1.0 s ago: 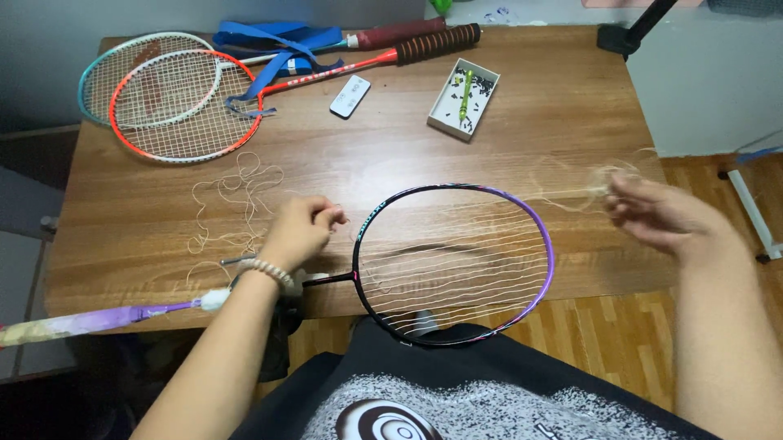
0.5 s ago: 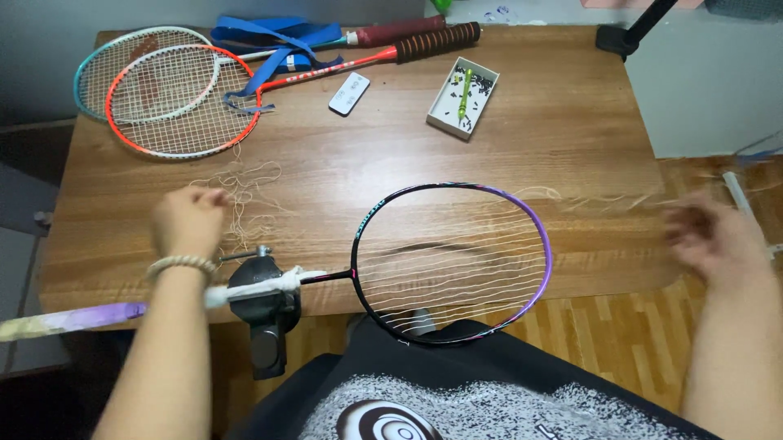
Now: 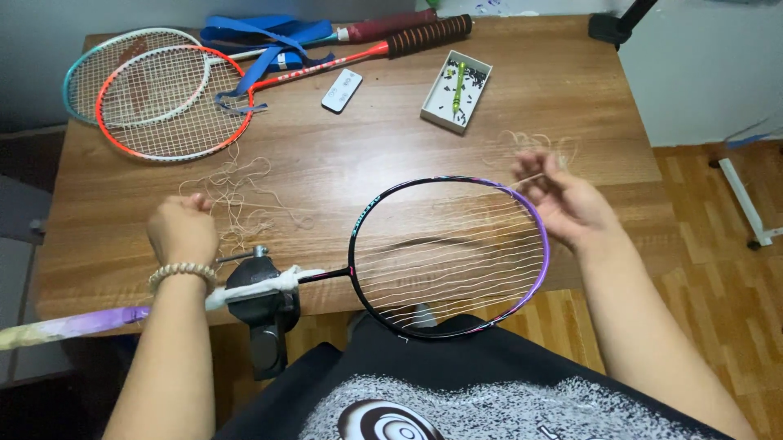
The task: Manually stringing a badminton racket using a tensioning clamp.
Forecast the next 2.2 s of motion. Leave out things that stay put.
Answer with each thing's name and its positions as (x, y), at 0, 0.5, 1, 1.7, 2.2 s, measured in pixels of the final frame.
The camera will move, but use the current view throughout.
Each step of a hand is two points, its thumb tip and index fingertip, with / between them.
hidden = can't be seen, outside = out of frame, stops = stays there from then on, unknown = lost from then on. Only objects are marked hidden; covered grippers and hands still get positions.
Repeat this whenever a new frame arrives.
thin cream racket string: (529, 165) (603, 145) (230, 202) (222, 191) (190, 193)
left hand: (197, 199)/(207, 208) (213, 223)/(223, 231) (186, 171)/(202, 184) (168, 141)/(182, 160) (117, 113)/(127, 122)
right hand: (546, 159)/(531, 159) (593, 172)/(592, 161) (504, 197)/(527, 205) (315, 193)/(303, 195) (213, 221)/(205, 216)

